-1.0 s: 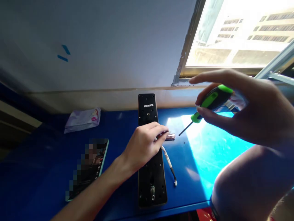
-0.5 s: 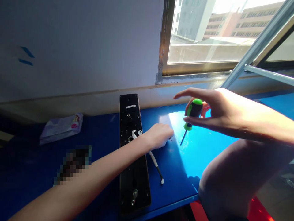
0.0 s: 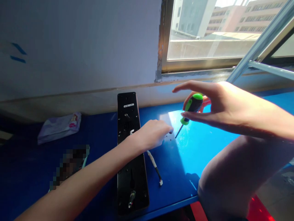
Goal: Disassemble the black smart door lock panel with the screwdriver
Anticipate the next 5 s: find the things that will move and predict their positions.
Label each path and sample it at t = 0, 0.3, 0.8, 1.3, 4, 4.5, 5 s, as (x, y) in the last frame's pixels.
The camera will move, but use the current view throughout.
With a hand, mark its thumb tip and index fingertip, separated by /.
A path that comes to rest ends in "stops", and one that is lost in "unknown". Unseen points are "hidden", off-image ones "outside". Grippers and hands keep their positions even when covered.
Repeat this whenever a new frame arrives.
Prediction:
green and black screwdriver: (190, 109) (170, 105) (128, 110) (127, 111) (139, 112) stops
left hand: (162, 135)/(168, 136) (138, 129)/(143, 122) (132, 144)/(132, 133) (138, 151)/(126, 123) unknown
right hand: (182, 116)/(172, 94) (162, 112)/(150, 85) (121, 114)/(111, 102) (106, 112)/(129, 117) (117, 117)/(124, 112) (125, 112)/(119, 107) (116, 115)/(118, 108)

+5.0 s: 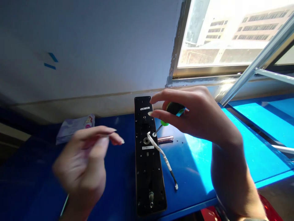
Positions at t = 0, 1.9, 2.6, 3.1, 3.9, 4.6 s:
green and black screwdriver: (171, 112) (189, 106) (177, 108) (164, 114) (163, 115) (166, 117)
right hand: (153, 115)/(152, 109) (185, 113)/(169, 96) (177, 115)/(158, 99) (168, 119)/(147, 106) (156, 120)/(152, 116) (156, 120)/(154, 118)

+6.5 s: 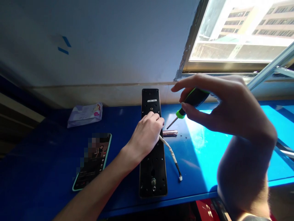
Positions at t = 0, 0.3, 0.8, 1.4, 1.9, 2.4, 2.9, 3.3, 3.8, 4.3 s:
green and black screwdriver: (188, 103) (186, 103) (186, 102) (185, 102) (182, 103) (182, 103) (183, 100) (182, 99) (180, 100) (180, 106)
left hand: (159, 125)/(162, 128) (157, 125)/(162, 127) (161, 125)/(162, 126) (158, 125)/(161, 127) (155, 126)/(161, 128) (156, 126)/(160, 128) (156, 126)/(161, 127) (159, 126)/(161, 126) (155, 130)/(162, 127) (155, 130)/(161, 127)
right hand: (183, 105)/(171, 95) (183, 105)/(170, 96) (184, 104)/(169, 97) (181, 105)/(168, 97) (177, 107)/(164, 97) (178, 106)/(166, 97) (179, 104)/(165, 94) (179, 103)/(166, 94) (175, 106)/(165, 96) (174, 112)/(173, 109)

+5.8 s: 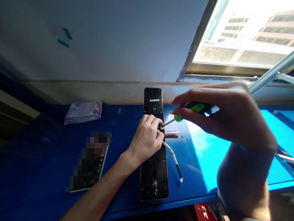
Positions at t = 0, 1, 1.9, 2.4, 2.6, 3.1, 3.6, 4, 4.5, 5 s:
green and black screwdriver: (188, 109) (188, 110) (190, 107) (188, 108) (188, 106) (190, 108) (190, 109) (190, 108) (197, 105) (202, 105)
left hand: (157, 130)/(164, 128) (157, 130)/(163, 128) (157, 130)/(163, 127) (157, 130)/(164, 127) (157, 130)/(163, 127) (157, 130)/(163, 127) (157, 130)/(164, 128) (157, 130)/(164, 128) (161, 129)/(164, 127) (163, 126)/(164, 128)
right hand: (178, 114)/(173, 111) (177, 115)/(167, 103) (177, 113)/(170, 106) (180, 116)/(166, 100) (177, 113)/(170, 104) (181, 119)/(169, 106) (182, 119)/(169, 103) (182, 115)/(168, 93) (189, 111)/(175, 94) (193, 113)/(179, 94)

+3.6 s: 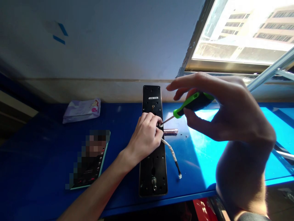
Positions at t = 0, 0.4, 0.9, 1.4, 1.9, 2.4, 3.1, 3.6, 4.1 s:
green and black screwdriver: (188, 104) (188, 104) (195, 101) (200, 101) (206, 99) (219, 108) (227, 109) stops
left hand: (156, 127)/(163, 125) (156, 128)/(163, 125) (160, 126)/(163, 125) (162, 123)/(163, 125) (163, 120)/(165, 123) (177, 130)/(179, 134) (182, 131)/(185, 135) (179, 131)/(182, 136) (182, 134)/(185, 137)
right hand: (180, 115)/(166, 98) (180, 111)/(166, 89) (187, 107)/(173, 90) (191, 109)/(176, 90) (197, 106)/(184, 88) (209, 112)/(196, 92) (218, 113)/(205, 94) stops

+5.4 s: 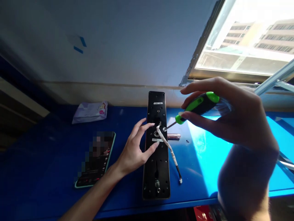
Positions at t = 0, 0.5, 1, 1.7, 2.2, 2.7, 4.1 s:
green and black screwdriver: (193, 109) (176, 105) (159, 112) (159, 118) (162, 121) (162, 118) (168, 117)
left hand: (155, 142)/(153, 125) (153, 142)/(152, 129) (152, 142)/(153, 133) (153, 142)/(153, 134) (154, 142)/(151, 130) stops
right hand: (181, 118)/(179, 97) (163, 111)/(165, 98) (150, 116)/(154, 110) (150, 120)/(150, 118) (156, 121)/(140, 108) (156, 119)/(146, 108) (156, 116)/(152, 115)

